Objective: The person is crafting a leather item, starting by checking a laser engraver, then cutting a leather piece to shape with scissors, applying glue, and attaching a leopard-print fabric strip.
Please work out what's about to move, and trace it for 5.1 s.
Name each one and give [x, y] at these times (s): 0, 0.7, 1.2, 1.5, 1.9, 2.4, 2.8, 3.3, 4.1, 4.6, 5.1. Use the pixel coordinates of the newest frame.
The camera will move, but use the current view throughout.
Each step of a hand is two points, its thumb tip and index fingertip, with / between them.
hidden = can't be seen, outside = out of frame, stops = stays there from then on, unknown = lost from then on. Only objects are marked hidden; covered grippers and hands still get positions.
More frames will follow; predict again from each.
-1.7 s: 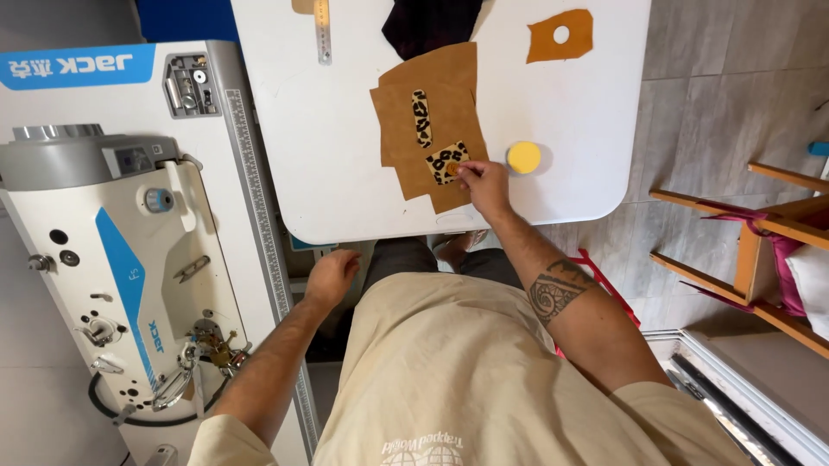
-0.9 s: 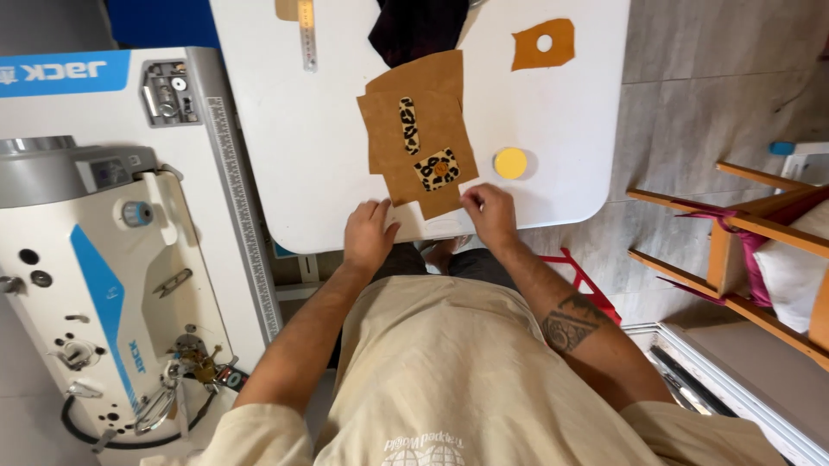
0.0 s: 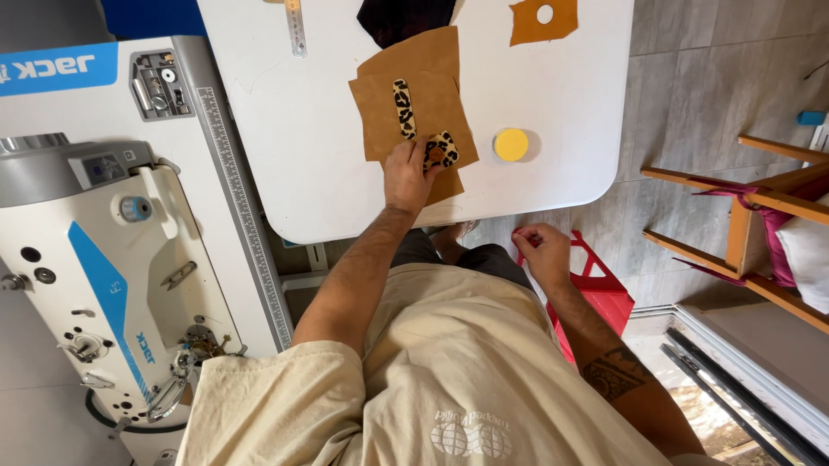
leopard-print patch with round leather badge: [440, 150] [437, 152] [442, 153] [462, 196] [464, 192] [465, 181] [462, 181] [460, 181] [463, 177] stops
left hand: [440, 165]/[425, 139] [435, 175]/[418, 139] [433, 155]/[423, 151] [462, 197]/[453, 178] [460, 186]/[459, 166] [450, 171]/[449, 159] [461, 165]/[450, 157] [461, 162]/[449, 157] [454, 161]/[451, 154] [460, 161]/[452, 145] [452, 167]/[442, 146]
right hand: [513, 235]/[519, 236] [517, 242]/[524, 247] [525, 251]/[531, 248] [483, 203]/[492, 184] [468, 186]/[476, 187] [476, 171]/[479, 175] [471, 172]/[474, 175] [469, 171]/[472, 173] stops

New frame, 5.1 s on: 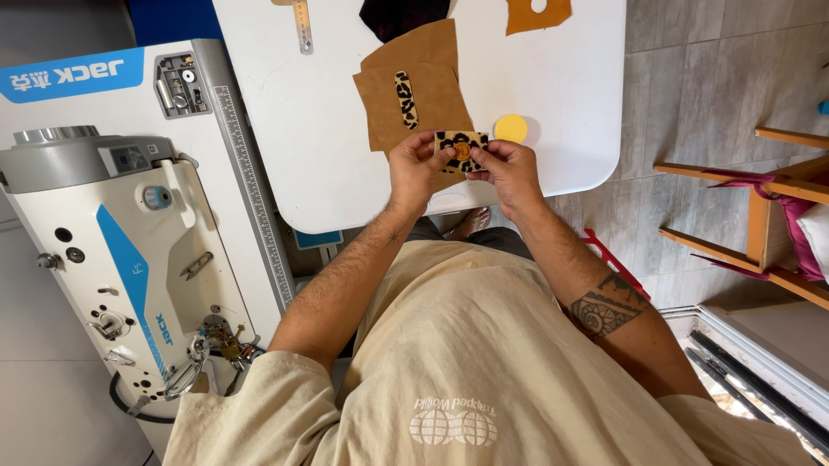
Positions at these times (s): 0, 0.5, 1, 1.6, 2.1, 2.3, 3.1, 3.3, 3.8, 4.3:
leopard-print patch with round leather badge: [461, 151] [457, 158] [475, 157] [506, 170] [576, 235] [599, 254] outside outside outside outside
narrow leopard-print strip: [405, 100] [405, 100] [405, 100] [414, 94] [433, 147] [516, 171] [811, 197] outside outside outside
left hand: [455, 150]/[445, 130] [452, 155]/[440, 140] [427, 145]/[417, 132] [415, 122]/[409, 95] [431, 171]/[435, 147] [502, 190]/[509, 188] [806, 191]/[811, 188] [828, 135]/outside outside outside
right hand: [470, 148]/[476, 150] [461, 156]/[468, 154] [478, 156]/[486, 156] [512, 169]/[519, 172] [575, 237]/[586, 238] [613, 259]/[619, 257] outside outside outside outside

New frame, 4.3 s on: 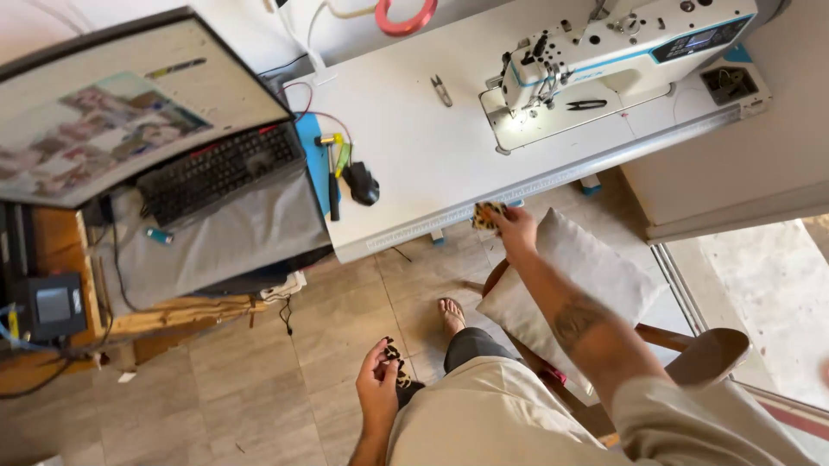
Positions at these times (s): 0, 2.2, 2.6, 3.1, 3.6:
leopard-print patch with round leather badge: [490, 216] [474, 170] stops
narrow leopard-print strip: [395, 364] [410, 160] stops
left hand: [392, 363]/[383, 343] [432, 262]/[436, 270] [446, 262]/[453, 274] [435, 256]/[436, 258] [448, 249]/[438, 246]
right hand: [492, 215]/[494, 214] [551, 170]/[540, 151] [569, 157]/[566, 147] [575, 181]/[575, 154] [583, 174]/[580, 150]

